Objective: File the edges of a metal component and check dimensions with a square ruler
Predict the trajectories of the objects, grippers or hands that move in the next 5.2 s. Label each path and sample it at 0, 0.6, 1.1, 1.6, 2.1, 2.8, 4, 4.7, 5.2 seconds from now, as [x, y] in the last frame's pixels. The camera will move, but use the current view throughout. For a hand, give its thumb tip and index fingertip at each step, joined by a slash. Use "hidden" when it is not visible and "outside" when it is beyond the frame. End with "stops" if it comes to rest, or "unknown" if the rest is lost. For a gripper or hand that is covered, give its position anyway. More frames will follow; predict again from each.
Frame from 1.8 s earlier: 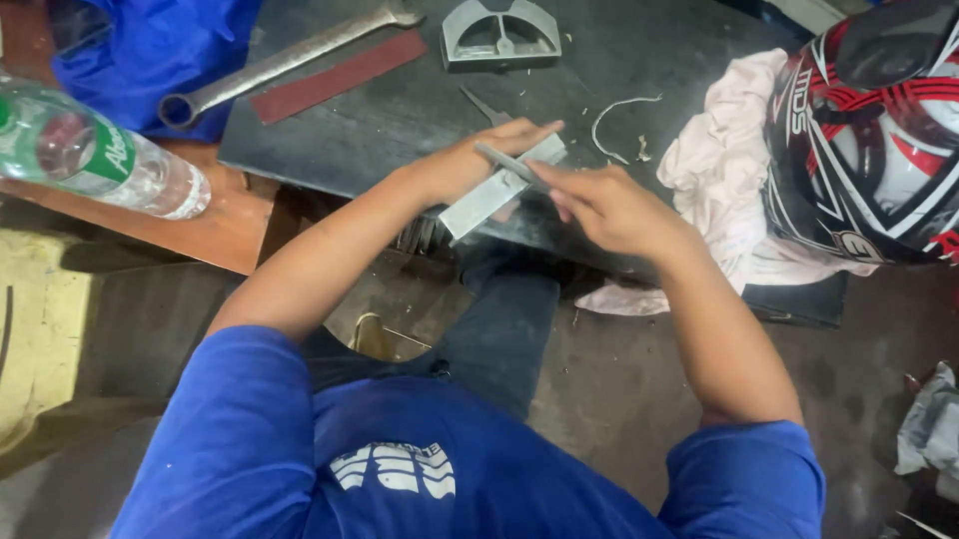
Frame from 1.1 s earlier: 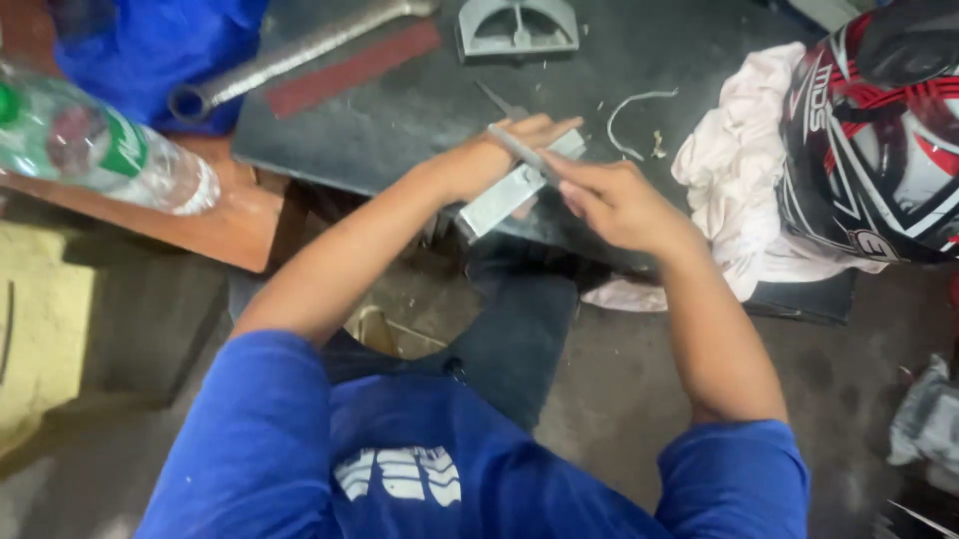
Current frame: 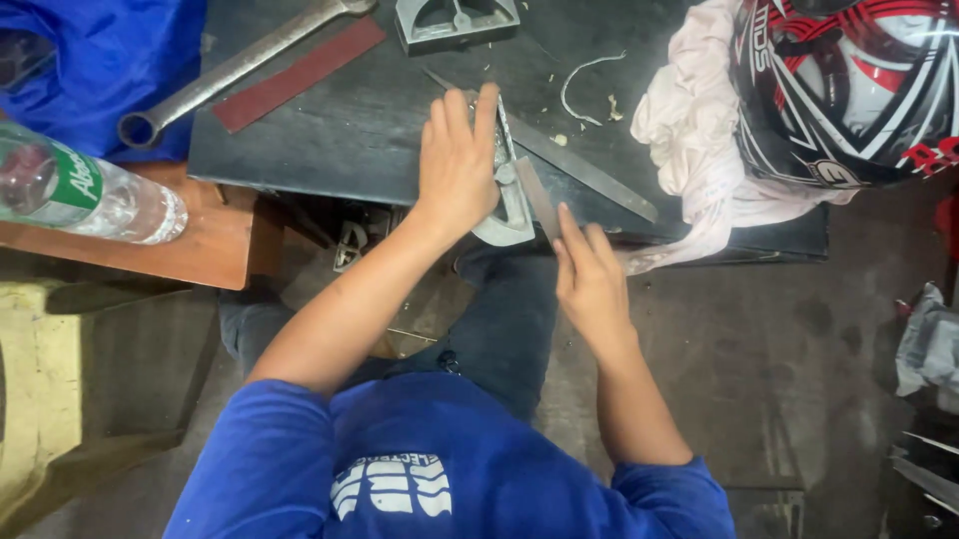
silver cast metal component with two arches: [503, 174] [509, 176] [516, 176] [521, 182] [522, 192] [504, 190] [505, 187] [482, 170] [480, 190]
small narrow metal file: [551, 228] [537, 185] [546, 205] [552, 225] [545, 243] [535, 195] [567, 289] [571, 275] [496, 171]
left hand: [469, 165]/[488, 88] [475, 150]/[494, 88] [491, 141]/[501, 90] [503, 128]/[516, 97] [500, 147]/[529, 108] [481, 178]/[516, 109] [478, 182]/[508, 106] [502, 185]/[486, 95] [501, 182]/[481, 106]
right hand: [562, 245]/[561, 209] [544, 199]/[541, 163] [542, 182]/[533, 151] [554, 227]/[545, 210] [548, 253]/[543, 218] [536, 213]/[544, 186] [564, 283]/[568, 265] [571, 281]/[580, 257] [505, 202]/[494, 162]

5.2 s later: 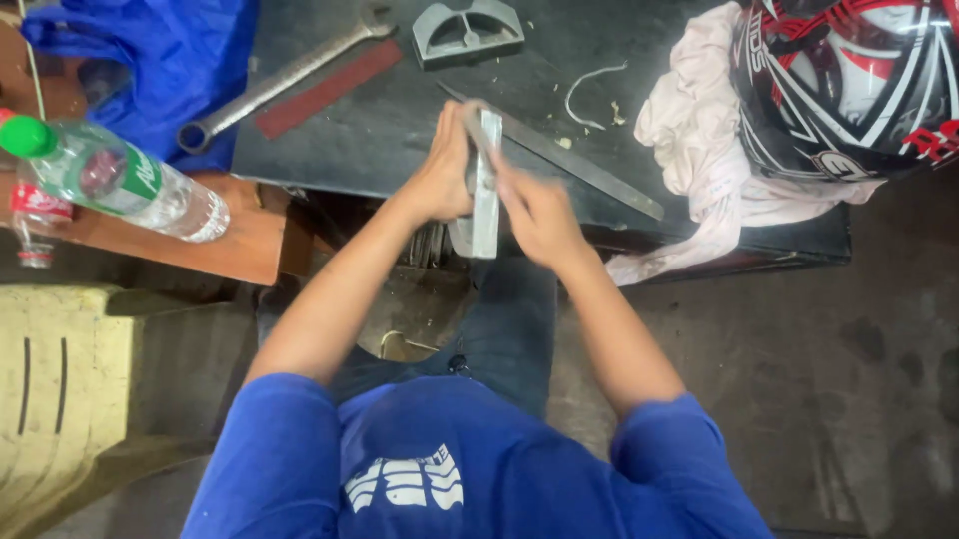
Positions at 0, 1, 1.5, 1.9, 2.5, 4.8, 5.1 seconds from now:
silver cast metal component with two arches: [484, 186] [480, 150] [455, 162] [452, 162] [388, 158] [379, 156] [367, 167]
small narrow metal file: [498, 168] [588, 276] [574, 326] [561, 325] [480, 310] [458, 325] [459, 329]
left hand: [503, 179]/[483, 110] [486, 154]/[440, 85] [428, 132]/[447, 57] [446, 222]/[447, 196] [369, 244]/[310, 187] [362, 126]/[361, 125] [356, 178]/[338, 152]
right hand: [507, 196]/[496, 160] [588, 293]/[582, 260] [566, 325]/[573, 295] [546, 321]/[564, 280] [472, 314]/[474, 284] [445, 325]/[446, 299] [444, 324]/[446, 297]

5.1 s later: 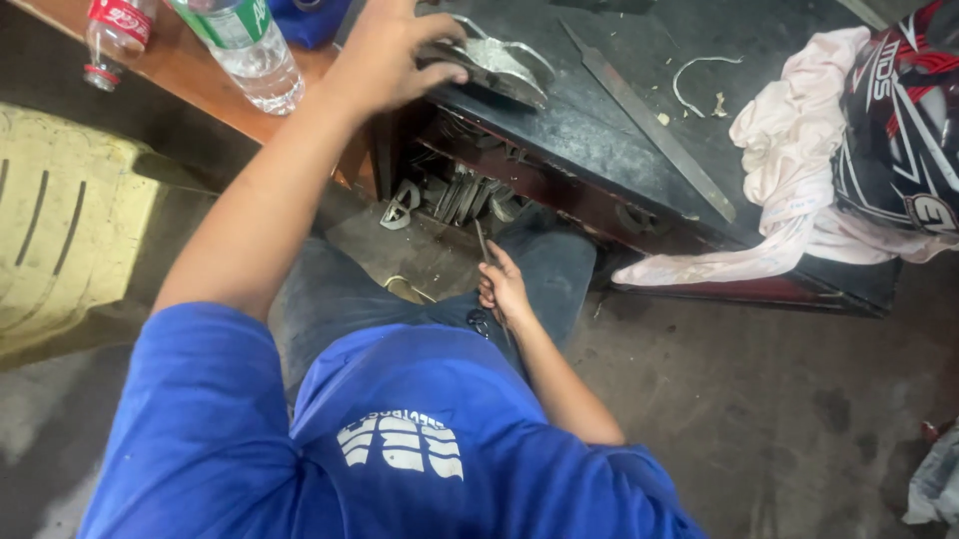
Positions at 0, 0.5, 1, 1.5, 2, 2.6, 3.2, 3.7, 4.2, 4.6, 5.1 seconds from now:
silver cast metal component with two arches: [485, 64] [489, 41] [517, 44] [522, 45] [535, 57] [529, 56] [524, 44] [521, 52] [524, 69] [533, 68] [553, 101]
small narrow metal file: [491, 275] [535, 251] [576, 148] [532, 83] [531, 57] [528, 155] [552, 115] [595, 206] [588, 154] [596, 223] [543, 191]
left hand: [465, 77]/[458, 41] [487, 4]/outside [489, 13]/[495, 20] [500, 33]/[503, 51] [513, 79]/[512, 75] [501, 47]/[490, 59] [501, 30]/[500, 51] [508, 45]/[505, 59] [517, 88]/[507, 81] [523, 88]/[510, 84] [539, 141]/[536, 122]
right hand: [480, 265]/[486, 241] [525, 258]/[534, 228] [566, 169]/[581, 126] [525, 113]/[524, 64] [526, 86]/[524, 49] [528, 174]/[527, 146] [545, 139]/[560, 94] [590, 216]/[599, 185] [585, 175]/[585, 140] [592, 238]/[602, 205] [542, 189]/[575, 168]

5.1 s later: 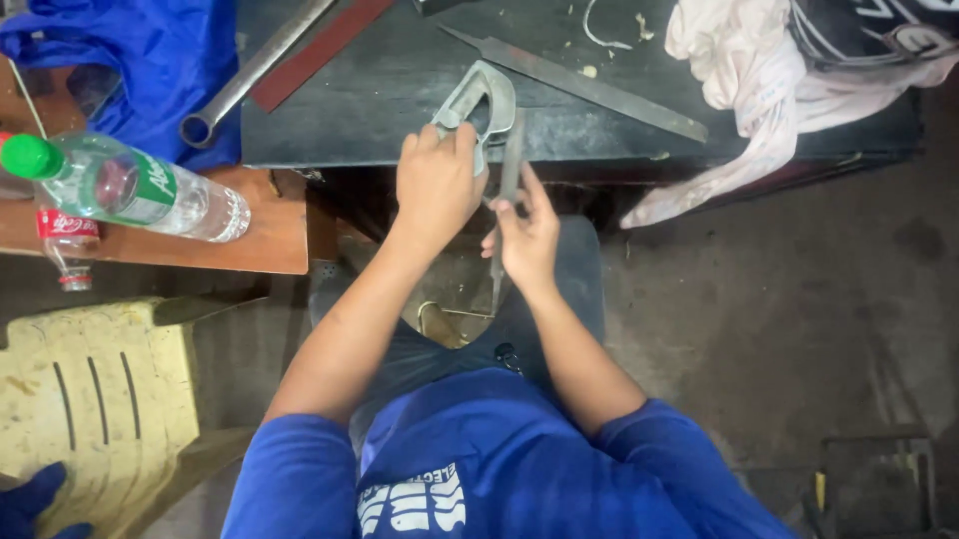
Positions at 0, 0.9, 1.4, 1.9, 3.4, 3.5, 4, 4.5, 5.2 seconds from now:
silver cast metal component with two arches: [472, 123] [475, 150] [478, 146] [480, 146] [478, 146] [475, 141] [470, 148] [456, 147] [447, 159]
small narrow metal file: [506, 202] [504, 217] [508, 217] [508, 216] [520, 213] [524, 183] [521, 200] [523, 175] [607, 258]
left hand: [479, 161]/[465, 148] [505, 209]/[481, 191] [508, 197]/[483, 179] [509, 199]/[481, 180] [496, 201]/[474, 179] [495, 200]/[472, 176] [477, 202]/[459, 177] [453, 205]/[453, 167] [461, 143]/[435, 146]
right hand: [504, 202]/[527, 166] [509, 215]/[515, 187] [501, 210]/[512, 178] [510, 214]/[517, 183] [528, 223]/[528, 190] [524, 179]/[522, 145] [525, 213]/[523, 181] [525, 181]/[523, 148] [604, 265]/[612, 227]

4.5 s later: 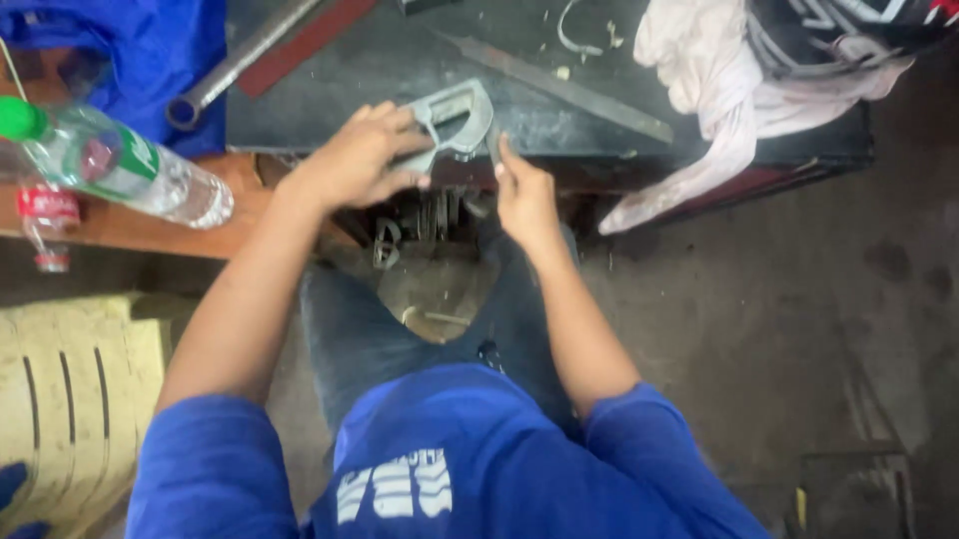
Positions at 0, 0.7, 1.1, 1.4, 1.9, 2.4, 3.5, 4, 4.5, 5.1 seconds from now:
silver cast metal component with two arches: [433, 130] [420, 134] [430, 114] [435, 115] [450, 141] [458, 146] [460, 153] [460, 145] [449, 143] [447, 140]
small narrow metal file: [499, 162] [578, 241] [518, 176] [510, 168] [511, 203] [496, 181] [492, 182] [496, 180] [512, 228] [488, 135]
left hand: [430, 185]/[430, 150] [431, 114]/[411, 125] [461, 23]/[413, 66] [464, 43]/[443, 63] [505, 76]/[472, 90] [504, 66]/[474, 82] [503, 73]/[477, 89] [486, 63]/[463, 87] [460, 53]/[442, 84] [457, 50]/[439, 74]
right hand: [501, 167]/[499, 136] [576, 247]/[583, 211] [526, 192]/[522, 157] [518, 185]/[511, 148] [513, 218]/[514, 183] [502, 220]/[500, 175] [493, 221]/[499, 188] [501, 216]/[502, 182] [528, 251]/[521, 226] [501, 160]/[494, 120]

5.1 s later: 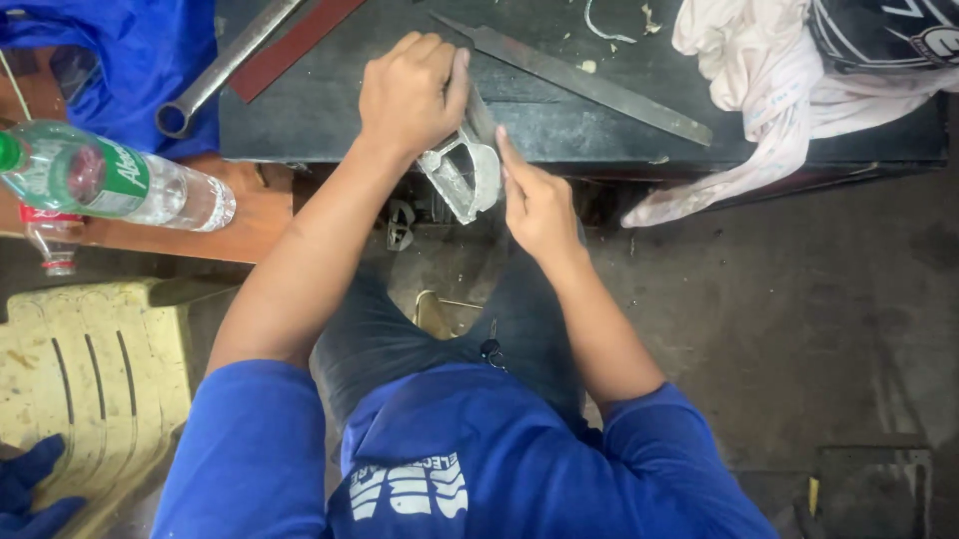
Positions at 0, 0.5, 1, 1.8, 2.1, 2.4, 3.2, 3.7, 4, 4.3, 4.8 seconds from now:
silver cast metal component with two arches: [450, 154] [458, 158] [434, 156] [390, 150] [399, 148] [422, 116] [440, 143] [450, 140] [452, 144] [452, 154] [458, 157]
small narrow metal file: [496, 147] [518, 198] [527, 211] [520, 235] [508, 239] [517, 225] [479, 250] [488, 242] [487, 230] [488, 232] [485, 219]
left hand: [462, 54]/[442, 80] [456, 56]/[438, 89] [397, 75]/[393, 110] [379, 187]/[380, 184] [420, 205]/[424, 202] [458, 189]/[430, 144] [461, 90]/[440, 38] [444, 61]/[416, 63] [443, 66]/[419, 68] [443, 77]/[421, 76] [449, 85]/[427, 80]
right hand: [510, 173]/[503, 132] [522, 211]/[524, 178] [533, 225]/[536, 185] [514, 257]/[521, 212] [505, 259]/[512, 215] [516, 249]/[527, 201] [473, 255]/[490, 209] [483, 202]/[485, 162] [489, 225]/[493, 181] [489, 237]/[495, 196] [482, 219]/[492, 186]

